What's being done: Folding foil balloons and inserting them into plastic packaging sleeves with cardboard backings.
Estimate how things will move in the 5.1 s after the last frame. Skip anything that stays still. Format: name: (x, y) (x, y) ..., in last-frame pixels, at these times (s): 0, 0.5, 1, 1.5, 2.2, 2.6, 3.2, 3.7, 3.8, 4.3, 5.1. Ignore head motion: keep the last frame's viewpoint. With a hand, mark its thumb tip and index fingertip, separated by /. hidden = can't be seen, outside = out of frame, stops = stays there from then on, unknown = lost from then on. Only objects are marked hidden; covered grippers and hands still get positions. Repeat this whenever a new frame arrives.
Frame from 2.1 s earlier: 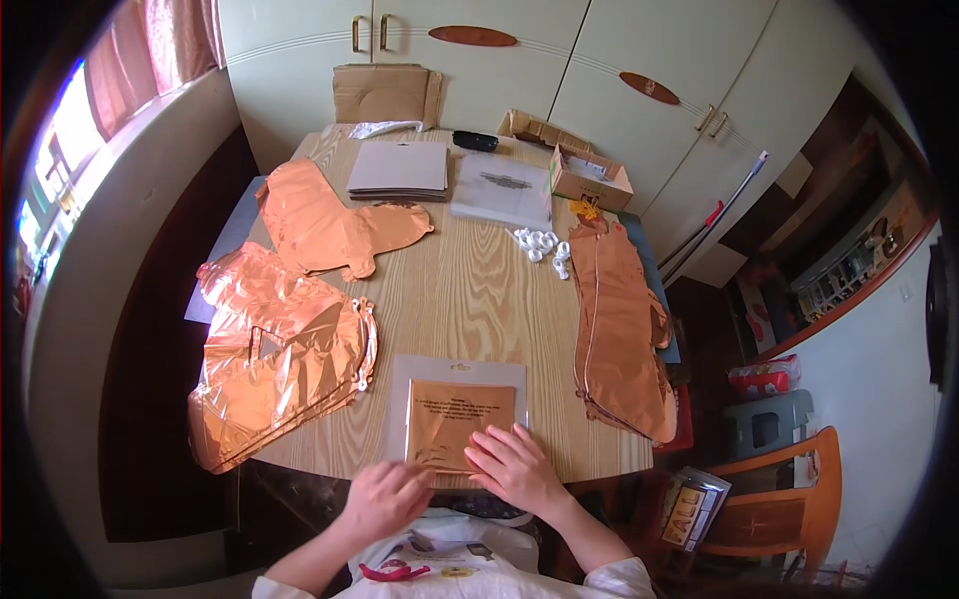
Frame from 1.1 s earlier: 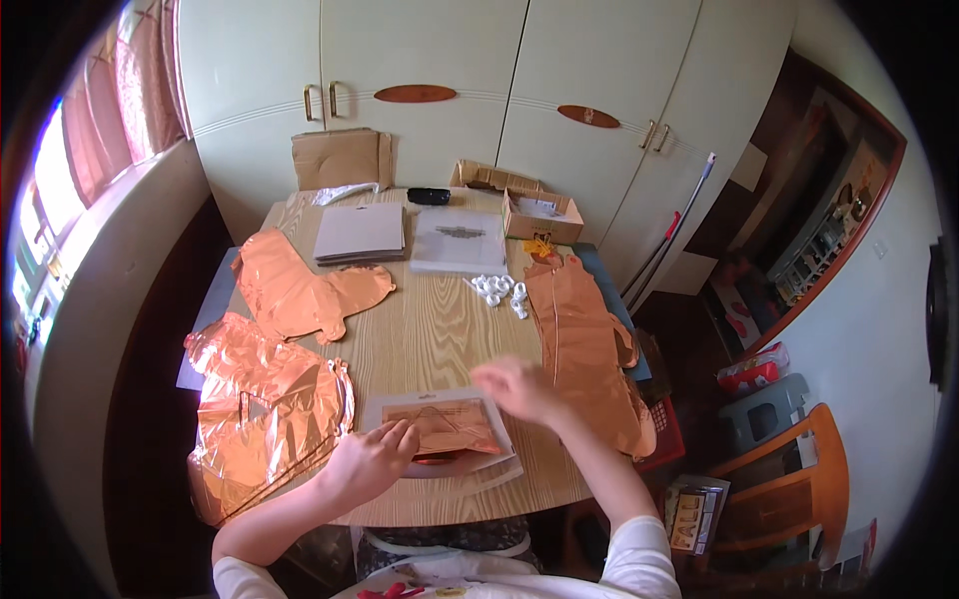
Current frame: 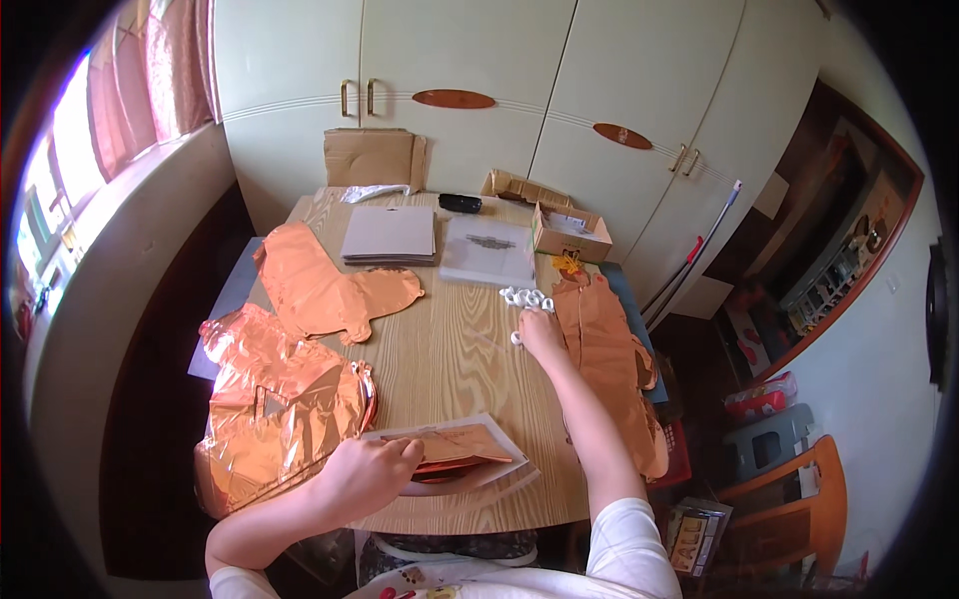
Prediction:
small white ribbon coil: (515, 338) (494, 365) (439, 529) (444, 517) hidden hidden hidden hidden hidden hidden hidden
thin clear plastic straw: (479, 335) (479, 335) (479, 335) (479, 335) (479, 335) (479, 335) (477, 342) (493, 407) (497, 422) (519, 502) (504, 490)
left hand: (409, 467)/(408, 450) (407, 469)/(403, 458) (417, 477)/(413, 463) (418, 485)/(417, 470) (423, 486)/(422, 474) (425, 497)/(428, 471) (485, 487)/(487, 434) (482, 495)/(485, 433) unknown
right hand: (519, 321)/(523, 321) (502, 362)/(503, 357) (471, 501)/(465, 491) (467, 514)/(460, 502) (469, 509)/(462, 487) (488, 522)/(476, 507) (494, 354)/(497, 344) (529, 429)/(533, 427) (539, 479)/(540, 473) (533, 523)/(538, 520) (502, 510)/(502, 492)

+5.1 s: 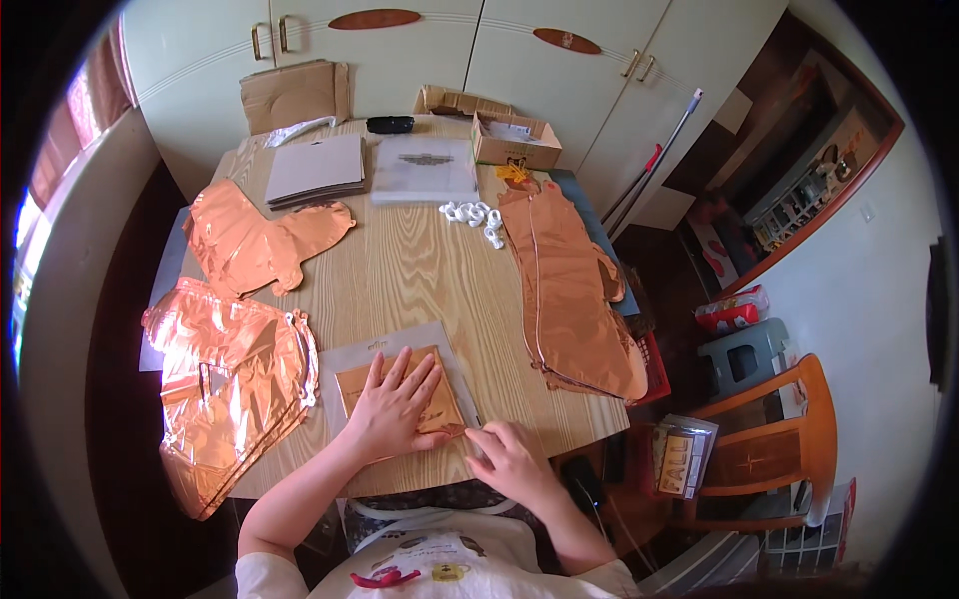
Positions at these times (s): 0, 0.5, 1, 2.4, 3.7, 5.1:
clear sleeve packed with folded copper balloons and card: (399, 391) (396, 391) (394, 391) (412, 394) (416, 408) (410, 416)
right hand: (473, 454)/(470, 435) (469, 442)/(464, 424) (458, 443)/(464, 419) (381, 489)/(383, 483) (506, 485)/(493, 436) (482, 456)/(470, 444)

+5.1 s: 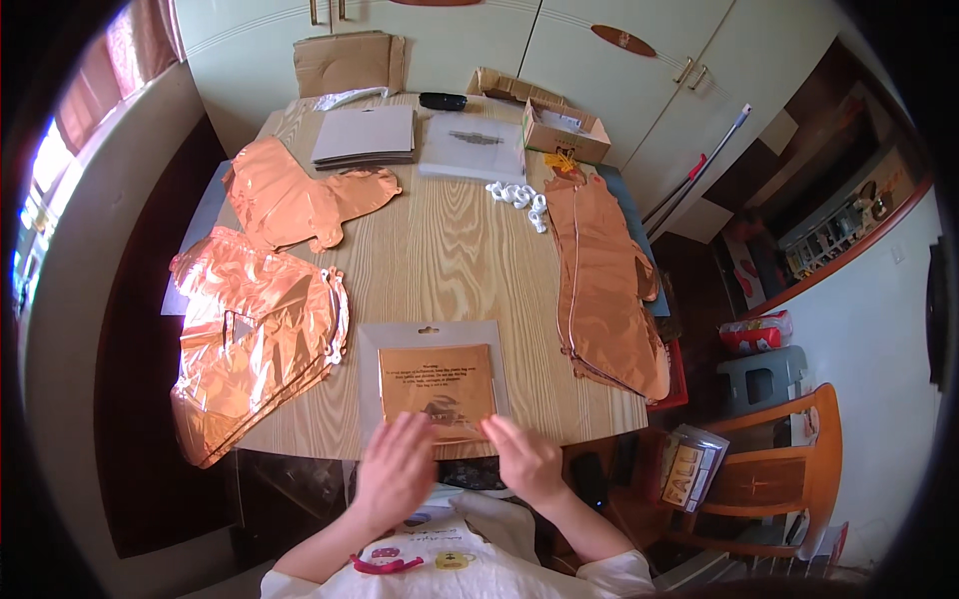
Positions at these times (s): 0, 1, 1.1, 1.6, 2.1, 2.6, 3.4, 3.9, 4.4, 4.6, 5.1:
clear sleeve packed with folded copper balloons and card: (433, 388) (428, 434) (429, 433) (448, 412) (476, 438) (583, 464) (697, 470) stops
left hand: (425, 462)/(427, 429) (361, 493)/(349, 472) (372, 489)/(368, 470) (390, 422)/(387, 387) (421, 441)/(433, 429) (540, 486)/(569, 468) (484, 503)/(506, 488) (517, 503)/(533, 463) (324, 469)/(330, 468) (283, 486)/(275, 485) (295, 399)/(268, 357)
right hand: (501, 436)/(491, 422) (521, 483)/(513, 472) (506, 480)/(507, 468) (505, 422)/(519, 387) (536, 457)/(530, 443) (664, 498)/(653, 466) (616, 381)/(618, 380) (657, 458)/(629, 473) (361, 431)/(351, 398) (327, 347)/(328, 308) (307, 336)/(310, 327)

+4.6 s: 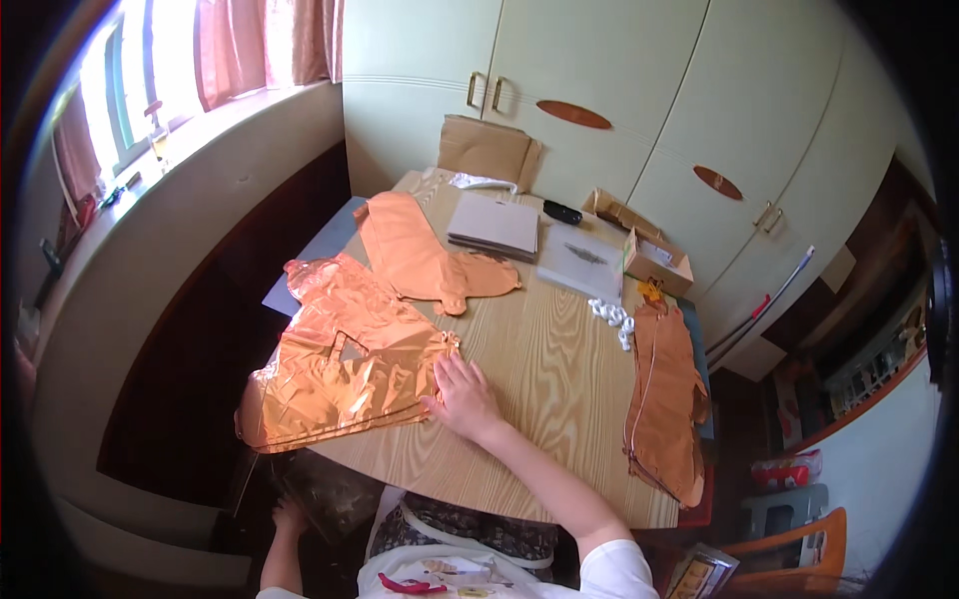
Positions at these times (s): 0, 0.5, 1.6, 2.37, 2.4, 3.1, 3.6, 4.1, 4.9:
copper foil letter A balloon: (352, 359) (351, 354) (186, 218) (472, 403) (487, 398) (532, 409) (441, 431) stops
copper foil letter F balloon: (667, 401) (667, 401) (667, 401) (667, 401) (667, 401) (667, 401) (662, 396) (722, 391) (609, 402)
left hand: (310, 500)/(300, 496) (389, 428)/(382, 385) (192, 246)/(191, 243) (444, 293)/(447, 290) (454, 294)/(453, 289) (540, 393)/(549, 353) (552, 430)/(568, 393) (635, 446)/(653, 422) (586, 373)/(575, 340)
right hand: (427, 395)/(438, 364) (415, 380)/(418, 374) (394, 388)/(414, 331) (550, 452)/(543, 456) (566, 443)/(560, 446) (638, 439)/(659, 412) (664, 420)/(656, 423) (766, 403)/(751, 394) (557, 452)/(567, 441)

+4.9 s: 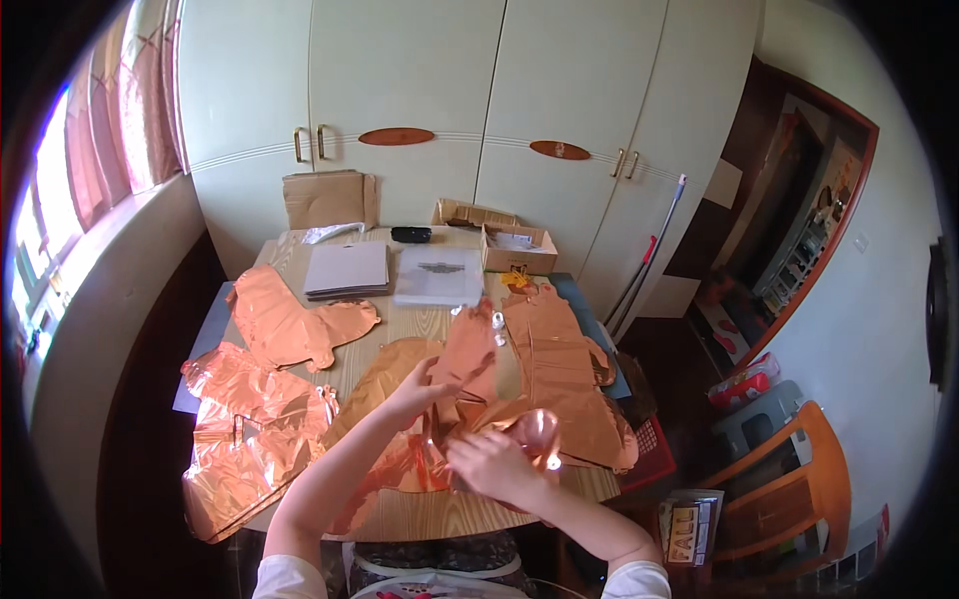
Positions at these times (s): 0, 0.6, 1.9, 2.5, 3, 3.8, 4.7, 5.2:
copper foil letter F balloon: (482, 404) (457, 428) (430, 418) stops
left hand: (458, 382)/(443, 354) (408, 401)/(400, 363) unknown
right hand: (454, 466)/(460, 453) (432, 527)/(428, 478) (466, 468)/(486, 424) (456, 459)/(473, 415) (300, 365)/(301, 357) (300, 359)/(298, 350) (302, 355)/(312, 350) (305, 347)/(313, 344)

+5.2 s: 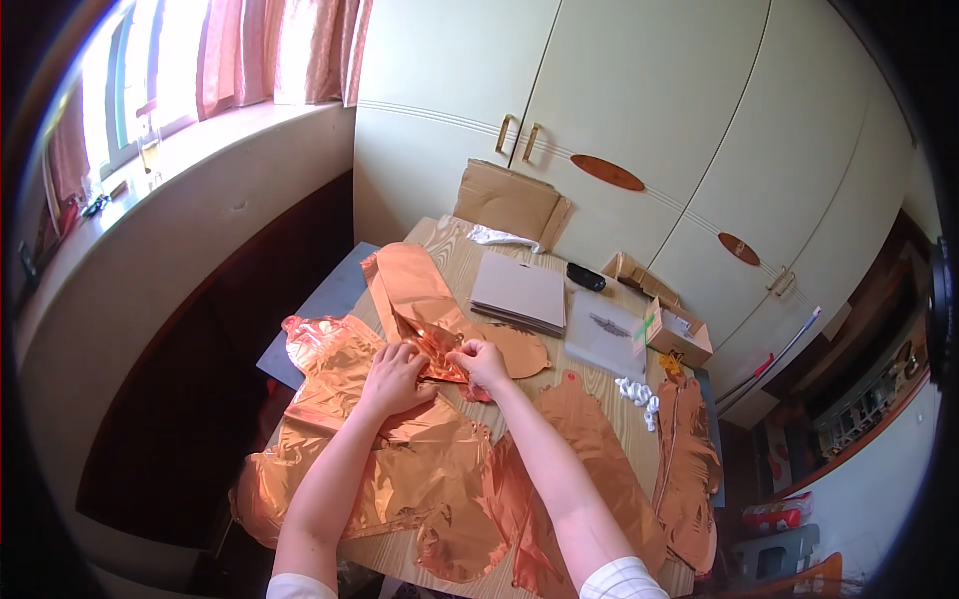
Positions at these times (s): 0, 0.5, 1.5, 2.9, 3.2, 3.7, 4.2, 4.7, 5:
copper foil letter F balloon: (589, 457) (589, 457) (589, 457) (589, 457) (589, 457) (589, 457) (625, 544) (624, 549) (621, 554)
copper foil letter L balloon: (437, 322) (486, 236) (599, 493) (577, 510) stops
left hand: (430, 386)/(425, 357) (435, 385)/(438, 363) (564, 450)/(541, 426) (558, 516)/(572, 468) (555, 523)/(572, 472) stops
right hand: (448, 356)/(457, 356) (535, 225)/(537, 224) (586, 569)/(584, 558) (607, 499)/(604, 485) (607, 499)/(603, 486) (608, 499)/(604, 485) (607, 476)/(622, 466) (615, 492)/(610, 479) (592, 498)/(592, 479)

